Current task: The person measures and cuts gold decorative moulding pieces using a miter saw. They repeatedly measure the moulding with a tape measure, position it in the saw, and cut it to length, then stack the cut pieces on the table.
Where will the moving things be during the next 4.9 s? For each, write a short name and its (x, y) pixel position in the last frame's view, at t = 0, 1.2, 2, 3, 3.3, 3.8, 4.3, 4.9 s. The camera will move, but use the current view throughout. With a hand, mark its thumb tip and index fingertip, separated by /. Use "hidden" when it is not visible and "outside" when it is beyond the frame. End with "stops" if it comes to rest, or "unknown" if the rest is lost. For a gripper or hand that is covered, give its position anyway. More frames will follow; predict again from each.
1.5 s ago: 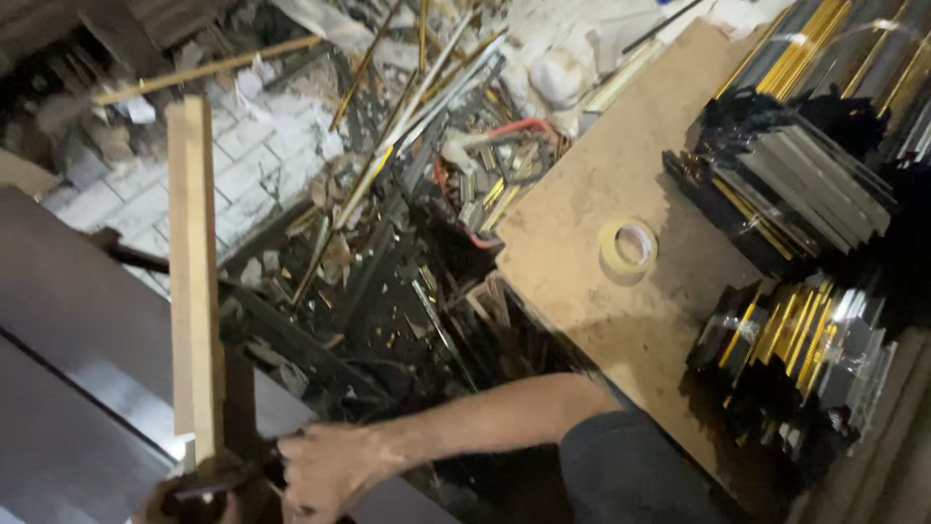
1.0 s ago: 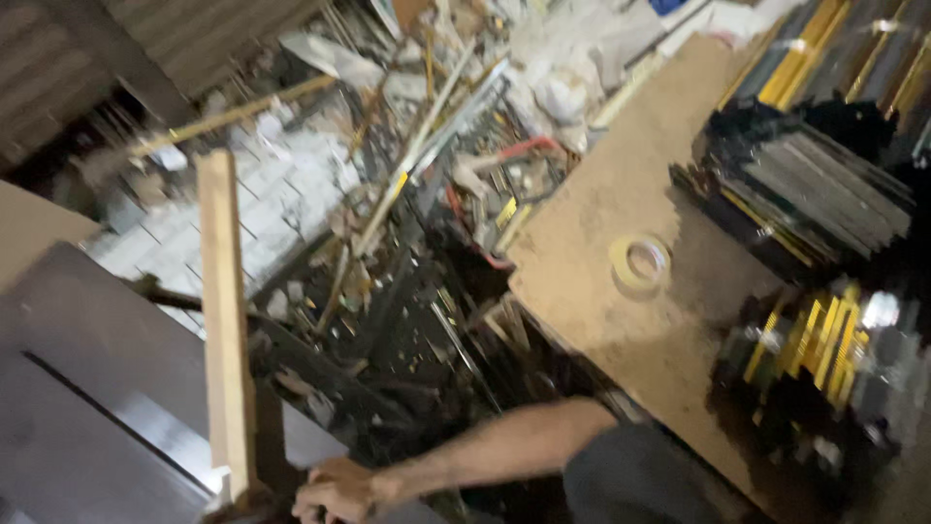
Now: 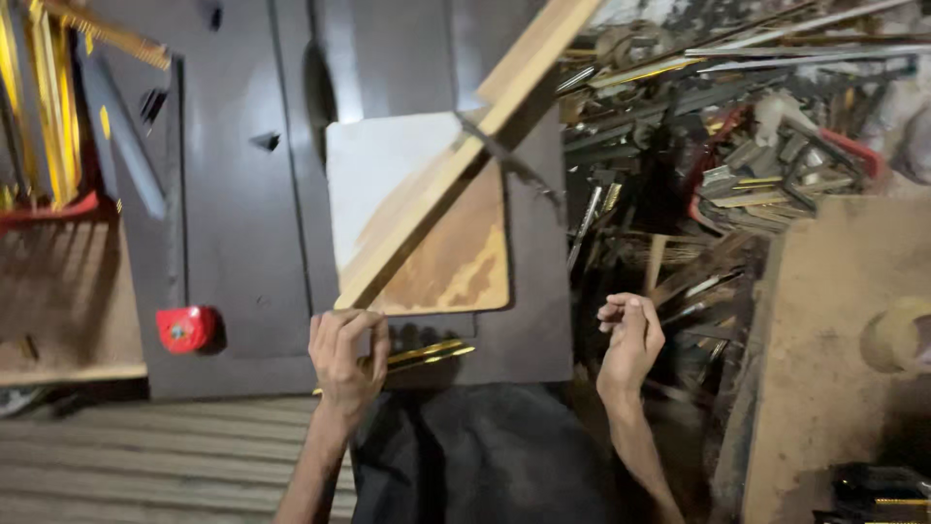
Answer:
red tape measure: (185, 329) (152, 319) (101, 348) (85, 337) stops
wooden miter sled with clamped fence: (422, 213) (404, 219) stops
gold moulding strip: hidden hidden hidden hidden hidden (60, 100) (115, 314) (362, 255)
left hand: (387, 317)/(376, 312) (221, 293)/(206, 281) (72, 317)/(54, 320) outside (119, 101)/(87, 73) (80, 162)/outside (167, 314)/(210, 304) (314, 306)/(309, 296)
right hand: (631, 294)/(606, 294) (517, 267)/(516, 273) (518, 262)/(517, 266) (530, 263)/(535, 274) (512, 266)/(522, 272) (497, 271)/(504, 278) (481, 297)/(489, 292) (400, 190)/(400, 186)

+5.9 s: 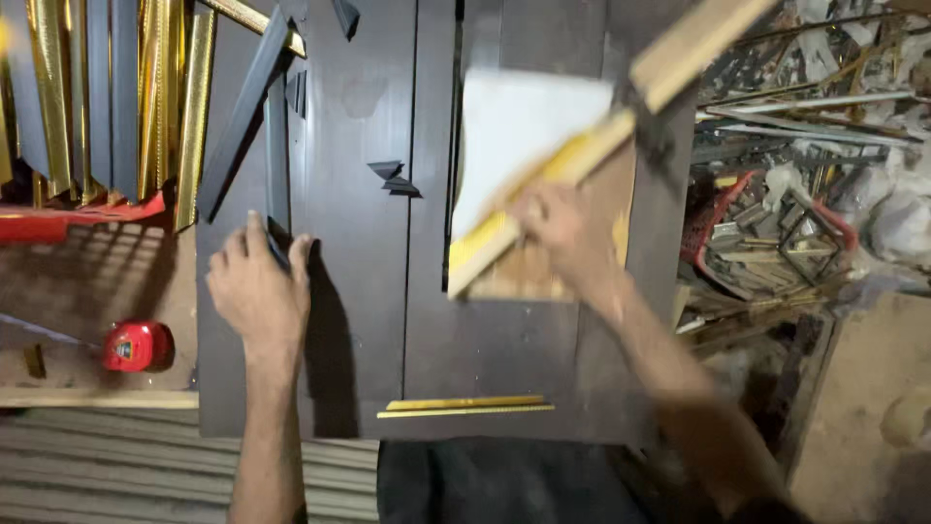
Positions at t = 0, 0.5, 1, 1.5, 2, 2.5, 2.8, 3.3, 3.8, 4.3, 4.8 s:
wooden miter sled with clamped fence: (540, 186) (537, 253) (537, 253) (537, 253) (538, 246) (539, 221) (541, 222) (539, 182) (534, 196) (531, 246) (531, 246)
gold moulding strip: (531, 186) (456, 377) (469, 380) (483, 383) stops
gold moulding strip: (276, 160) (186, 204) (479, 282) (495, 264) (522, 255) (525, 225) (523, 223) (532, 191) (523, 196) (519, 249) (67, 363)
left hand: (297, 228)/(257, 212) (220, 295)/(241, 299) (491, 383)/(472, 359) (431, 319)/(423, 304) (452, 317)/(448, 312) (273, 339)/(273, 338) (290, 366)/(288, 364) (294, 381)/(294, 378) (318, 359)/(315, 358) (322, 407)/(284, 380) (12, 425)/(12, 417)
right hand: (509, 211)/(492, 198) (483, 371)/(477, 365) (483, 348)/(469, 333) (496, 266)/(487, 258) (508, 284)/(484, 270) (508, 264)/(489, 242) (512, 266)/(495, 243) (505, 227)/(494, 205) (506, 229)/(489, 207) (538, 271)/(530, 250) (408, 357)/(396, 340)

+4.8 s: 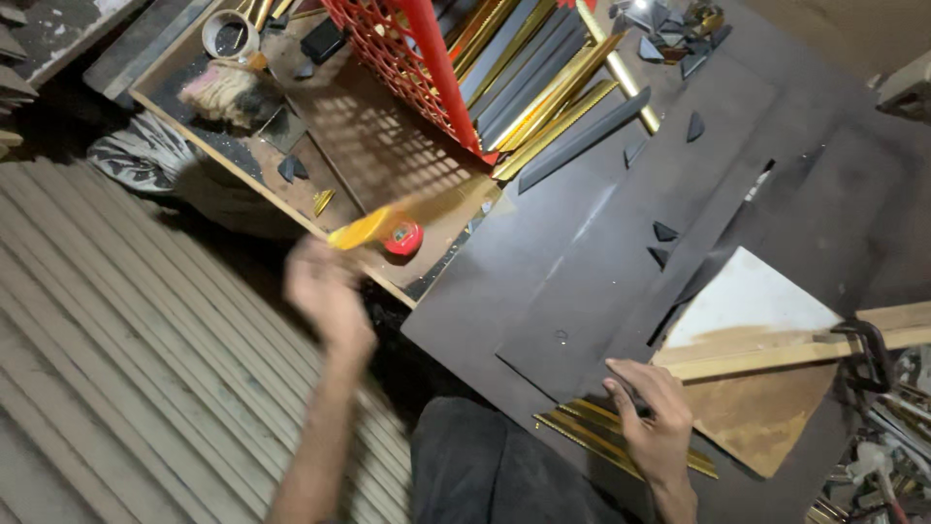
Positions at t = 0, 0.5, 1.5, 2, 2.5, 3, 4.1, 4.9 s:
gold moulding strip: (371, 226) (222, 45) hidden hidden hidden hidden hidden hidden
gold moulding strip: hidden hidden (590, 156) (579, 301) (683, 360) (715, 361) (724, 397) (340, 356)
left hand: (327, 242)/(327, 236) (178, 80)/(118, 89) (591, 181)/(583, 148) (607, 328)/(597, 327) (607, 370)/(601, 351) (623, 376)/(623, 361) (411, 260)/(391, 200) (288, 351)/(295, 322)
right hand: (609, 384)/(614, 363) (548, 406)/(550, 392) (564, 396)/(567, 396) (607, 420)/(629, 398) (716, 364)/(714, 344) (681, 385)/(683, 355) (692, 399)/(704, 383) (376, 236)/(395, 205)

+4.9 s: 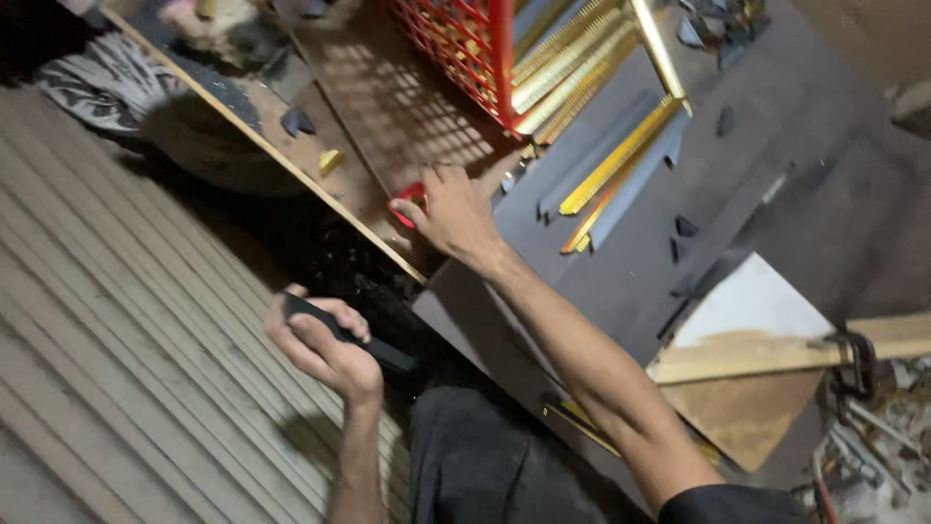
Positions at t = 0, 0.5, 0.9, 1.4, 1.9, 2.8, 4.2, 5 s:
red tape measure: (410, 204) (447, 242) (610, 394) (658, 478) (645, 482) (656, 495) outside outside
gold moulding strip: (349, 333) (356, 321) (401, 314) (478, 333) (483, 349) (410, 335) (395, 338) (408, 352)
left hand: (294, 325)/(299, 293) (268, 313)/(281, 280) (282, 294)/(316, 272) (389, 300)/(414, 268) (432, 334)/(403, 286) (342, 280)/(362, 305) (319, 278)/(347, 300) (320, 277)/(358, 306)
right hand: (389, 204)/(410, 171) (430, 250)/(442, 219) (578, 398)/(581, 342) (647, 491)/(640, 440) (640, 503)/(625, 445) (639, 500)/(620, 453) (655, 516)/(631, 472) outside/(653, 486)

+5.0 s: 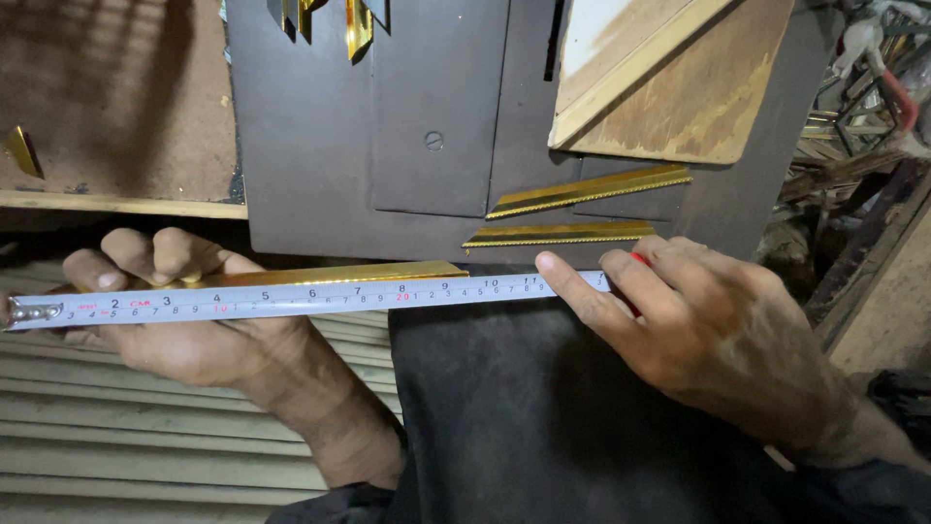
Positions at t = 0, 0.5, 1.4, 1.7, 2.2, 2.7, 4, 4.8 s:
red tape measure: (636, 271) (637, 267) (729, 308) (617, 289) (498, 237) (132, 189) hidden hidden
gold moulding strip: (276, 277) (283, 273) (529, 210) (565, 218) stops
left hand: (59, 294)/(124, 294) (62, 300)/(133, 288) (472, 183)/(448, 165) (580, 217)/(589, 158) (421, 198)/(438, 183) (19, 165)/(36, 147) outside outside
right hand: (606, 296)/(552, 268) (604, 299)/(553, 258) (668, 313)/(701, 217) (586, 280)/(603, 195) (518, 288)/(530, 171) (665, 165)/(646, 133) (787, 129)/(755, 127) (782, 130)/(743, 133)

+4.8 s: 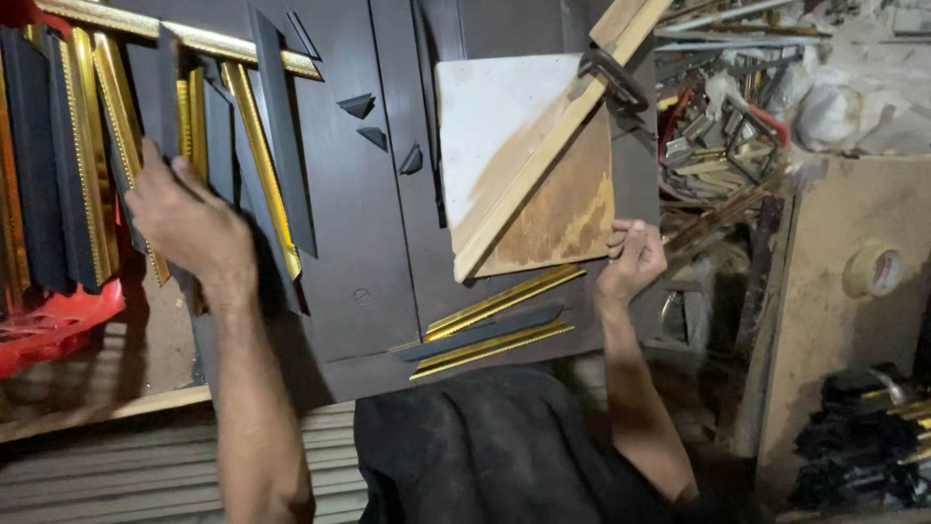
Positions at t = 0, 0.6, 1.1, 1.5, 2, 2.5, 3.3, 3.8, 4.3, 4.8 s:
wooden miter sled with clamped fence: (528, 164) (528, 164) (528, 164) (525, 146) (522, 57) (530, 141) (531, 147) (531, 147) (521, 81) (525, 139)
gold moulding strip: (172, 109) (379, 283) (495, 189) (503, 174) (485, 76) (506, 164) (504, 271) (502, 335) stops
gold moulding strip: (282, 134) (282, 134) (282, 134) (282, 134) (282, 134) (245, 136) (442, 222) (490, 179) (484, 97) (500, 166)
left hand: (172, 150)/(144, 132) (450, 276)/(450, 264) (434, 264)/(419, 251) (436, 261)/(429, 240) (297, 223)/(243, 210) (274, 220)/(254, 236) (504, 293)/(473, 279) (438, 253)/(428, 239) (354, 207)/(335, 195) (239, 227)/(231, 231)
right hand: (645, 216)/(620, 220) (499, 281)/(474, 255) (514, 191)/(494, 168) (501, 207)/(477, 182) (490, 103)/(469, 84) (523, 195)/(494, 155) (499, 251)/(474, 224) (489, 200)/(482, 176) (487, 130)/(466, 113) (519, 194)/(486, 159)

